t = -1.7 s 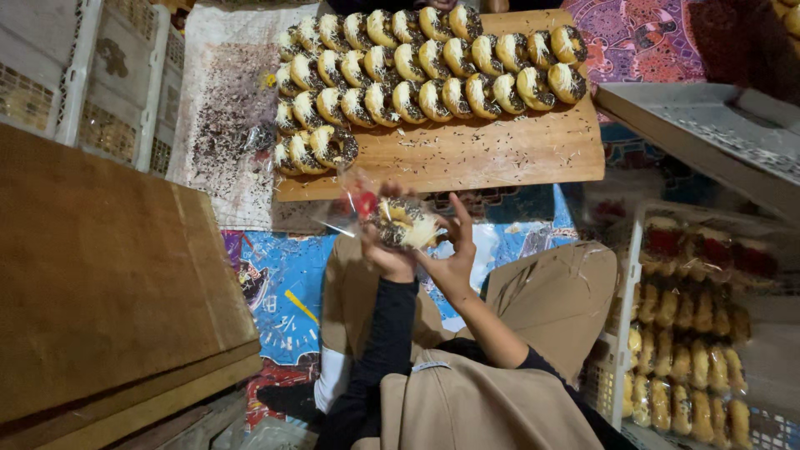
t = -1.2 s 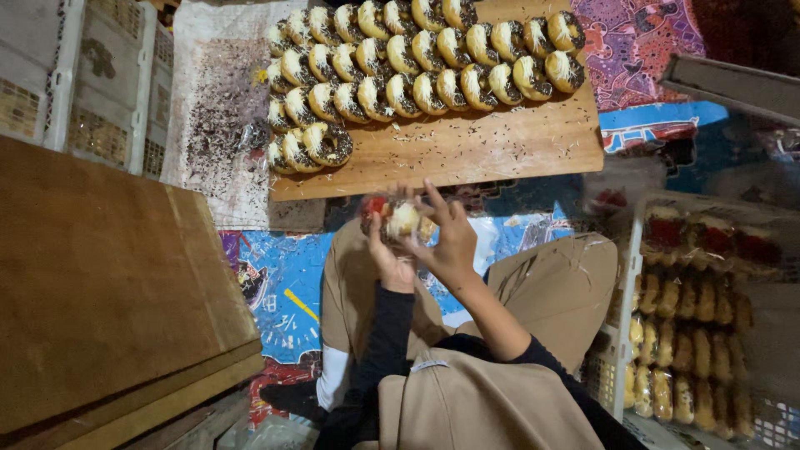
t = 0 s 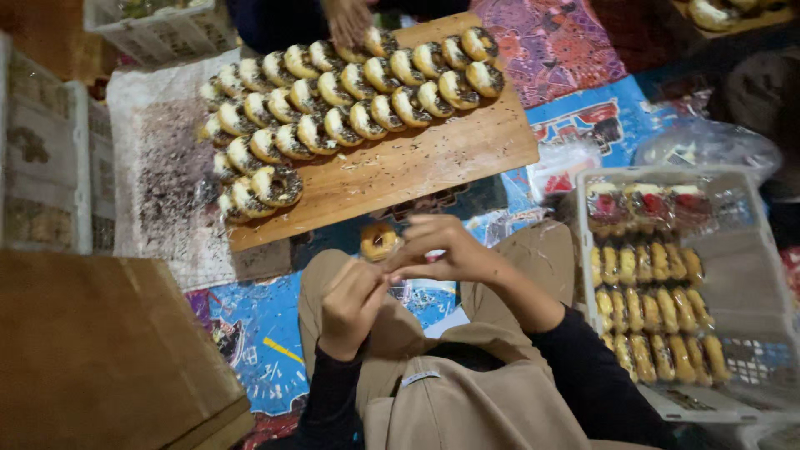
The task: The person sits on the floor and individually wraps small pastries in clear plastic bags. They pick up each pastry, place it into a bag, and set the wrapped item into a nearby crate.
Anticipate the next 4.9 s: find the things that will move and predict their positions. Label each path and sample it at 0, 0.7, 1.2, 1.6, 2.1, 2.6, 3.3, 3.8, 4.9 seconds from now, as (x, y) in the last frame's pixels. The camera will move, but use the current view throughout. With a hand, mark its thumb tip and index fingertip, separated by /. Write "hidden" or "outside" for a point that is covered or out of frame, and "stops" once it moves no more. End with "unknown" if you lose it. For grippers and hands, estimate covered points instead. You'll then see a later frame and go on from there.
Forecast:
chocolate and cheese donut in clear bag: hidden (359, 298) (362, 299) (380, 240) stops
chocolate and cheese donut: (276, 186) (276, 186) (276, 186) (276, 186) (276, 186) (276, 186) (273, 182) (355, 193) (377, 242)
clear plastic bag with red logo: hidden hidden (428, 259) (428, 259) (431, 257) (401, 227) (270, 291) (297, 292) (353, 237)
left hand: (388, 276)/(382, 273) (335, 267)/(329, 270) (344, 310)/(338, 311) (365, 247)/(359, 240) (413, 260)/(399, 245) (425, 250)/(428, 230) (249, 295)/(253, 288) (270, 293)/(281, 279) (348, 244)/(341, 209)
right hand: (399, 277)/(394, 265) (373, 282)/(372, 267) (397, 290)/(397, 290) (432, 236)/(436, 226) (429, 252)/(427, 252) (425, 257)/(418, 245) (268, 197)/(293, 149) (388, 216)/(403, 156) (375, 263)/(407, 193)

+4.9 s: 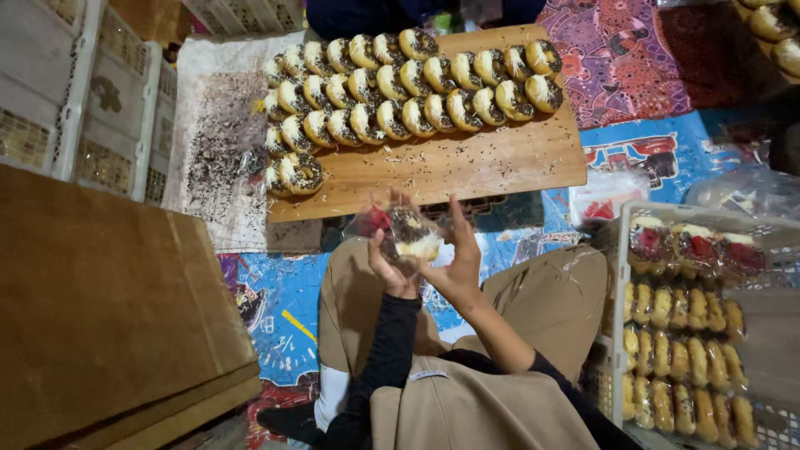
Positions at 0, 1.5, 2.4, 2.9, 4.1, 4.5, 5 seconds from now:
chocolate and cheese donut in clear bag: (407, 235) (407, 235) (407, 235) (407, 235) (461, 271) (518, 285) (599, 323)
chocolate and cheese donut: (411, 238) hidden (370, 276) (369, 289) (513, 287) (606, 299) hidden
clear plastic bag with red logo: (390, 229) (435, 262) (370, 282) (372, 290) (515, 291) (606, 303) hidden
left hand: (384, 235)/(382, 200) (416, 268)/(417, 256) (340, 242)/(340, 251) (355, 294)/(352, 301) (448, 237)/(478, 254) (510, 254)/(544, 282) (603, 304)/(590, 292)
right hand: (407, 257)/(452, 195) (452, 256)/(440, 247) (382, 236)/(383, 244) (388, 294)/(392, 285) (518, 294)/(529, 269) (605, 304)/(623, 290) (657, 329)/(626, 314)

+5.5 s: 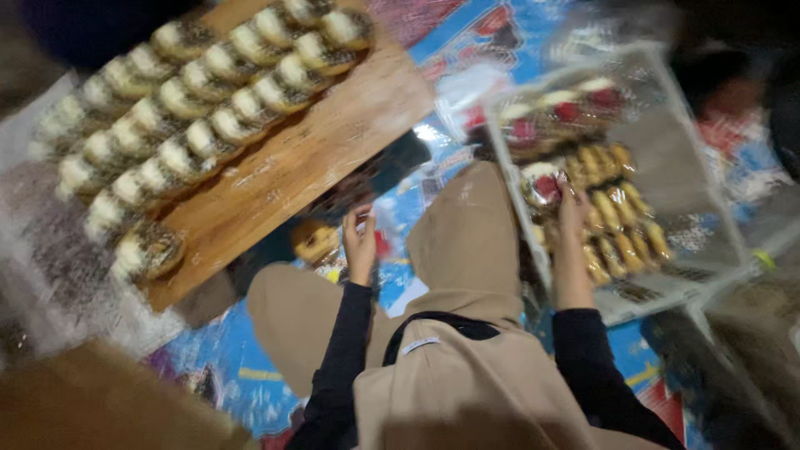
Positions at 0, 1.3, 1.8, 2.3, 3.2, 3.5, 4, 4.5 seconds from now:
donut in clear bag: (315, 240) (462, 253) (595, 169) stops
chocolate and cheese donut: (152, 250) (152, 250) (152, 250) (152, 250) (152, 250) (152, 250) (148, 252) (252, 211)
clear plastic bag with red logo: hidden (378, 240) (378, 240) (370, 244) (373, 232) (322, 238) (184, 372) (242, 326)
left hand: (376, 212)/(372, 205) (440, 232)/(471, 233) (323, 258)/(344, 245) (297, 304)/(310, 292) (383, 235)/(373, 223) (362, 235)/(353, 220) (180, 367)/(181, 360) (229, 338)/(232, 316)
right hand: (570, 169)/(575, 174) (483, 263)/(469, 211) (585, 158)/(606, 156) (378, 232)/(379, 219) (398, 234)/(383, 231) (369, 250)/(343, 229) (145, 273)/(145, 220) (302, 204)/(284, 144)

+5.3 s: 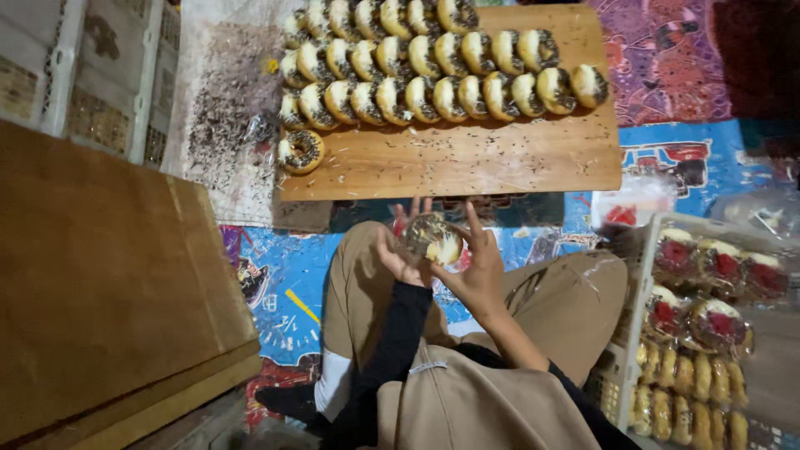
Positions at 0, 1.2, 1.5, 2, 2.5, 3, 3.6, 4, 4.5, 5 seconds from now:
chocolate and cheese donut: (432, 239) (420, 234) (433, 224) (473, 229) (490, 229) (460, 271) (391, 251) (380, 258) (403, 222) (410, 225)
clear plastic bag with red logo: (412, 233) (402, 224) (421, 220) (474, 232) (490, 234) (464, 272) (394, 254) (382, 262) (404, 222) (410, 225)
left hand: (375, 228)/(393, 204) (393, 228)/(403, 184) (432, 231)/(450, 198) (422, 234)/(420, 218) (490, 272)/(488, 265) (464, 283)/(464, 275) (377, 257)/(372, 265) (362, 250)/(357, 259) (441, 223)/(436, 207) (462, 237)/(482, 247)
right hand: (431, 265)/(471, 203) (438, 270)/(475, 204) (463, 257)/(499, 201) (471, 259)/(478, 204) (508, 270)/(507, 250) (513, 256)/(509, 244) (425, 258)/(428, 265) (416, 255)/(418, 242) (493, 260)/(486, 255) (488, 270)/(481, 254)

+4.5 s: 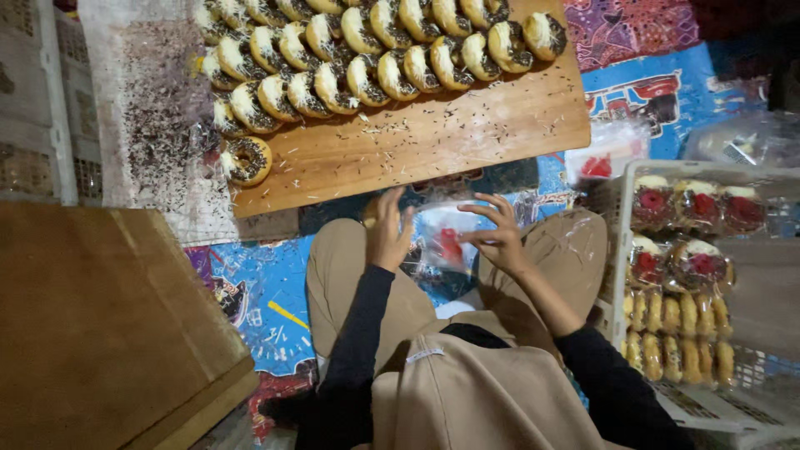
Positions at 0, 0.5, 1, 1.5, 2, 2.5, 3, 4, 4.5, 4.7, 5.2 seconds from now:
chocolate and cheese donut: (246, 160) (246, 160) (246, 160) (241, 164) (381, 155) (415, 132) (437, 196) (415, 221) (488, 299) (477, 261) (393, 276)
clear plastic bag with red logo: (448, 240) (441, 247) (410, 231) (215, 302) (294, 269) (314, 262) (348, 211) (410, 215) (486, 299) (475, 264) (392, 279)
left hand: (409, 210)/(402, 194) (432, 224)/(454, 230) (418, 259)/(411, 238) (197, 306)/(202, 296) (270, 268)/(274, 256) (294, 257)/(301, 243) (321, 207)/(336, 193) (423, 232)/(421, 197) (470, 275)/(468, 270) (470, 290)/(466, 283) (357, 232)/(358, 228)
right hand: (468, 241)/(459, 239) (462, 255)/(452, 240) (410, 272)/(399, 236) (234, 194)/(255, 146) (390, 177)/(382, 115) (388, 155)/(444, 105) (430, 224)/(489, 152) (460, 249)/(496, 204) (500, 271)/(507, 228) (477, 285)/(477, 273) (449, 238)/(436, 194)

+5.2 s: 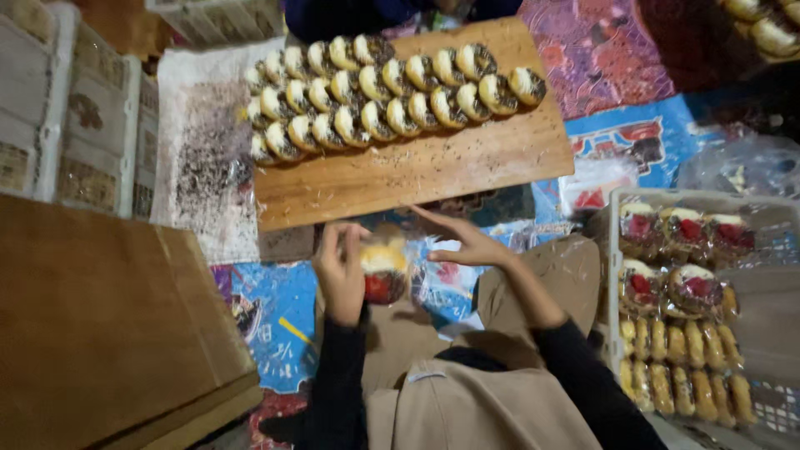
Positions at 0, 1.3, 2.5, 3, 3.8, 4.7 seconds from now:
chocolate and cheese donut: (382, 270) (388, 237) (388, 237) (388, 237) (388, 237) hidden
clear plastic bag with red logo: (382, 274) (388, 237) (388, 237) (388, 237) (388, 237) hidden
clear plastic bag with red logo: hidden (451, 262) (451, 262) (451, 266) (467, 254) (371, 197)
left hand: (353, 228)/(354, 228) (446, 257)/(442, 248) (419, 264)/(422, 261) (428, 273)/(427, 266) (460, 236)/(474, 238) (346, 195)/(360, 187)
right hand: (443, 254)/(431, 215) (449, 247)/(450, 235) (469, 259)/(469, 254) (465, 253)/(469, 248) (478, 260)/(480, 245) (502, 67)/(574, 45)

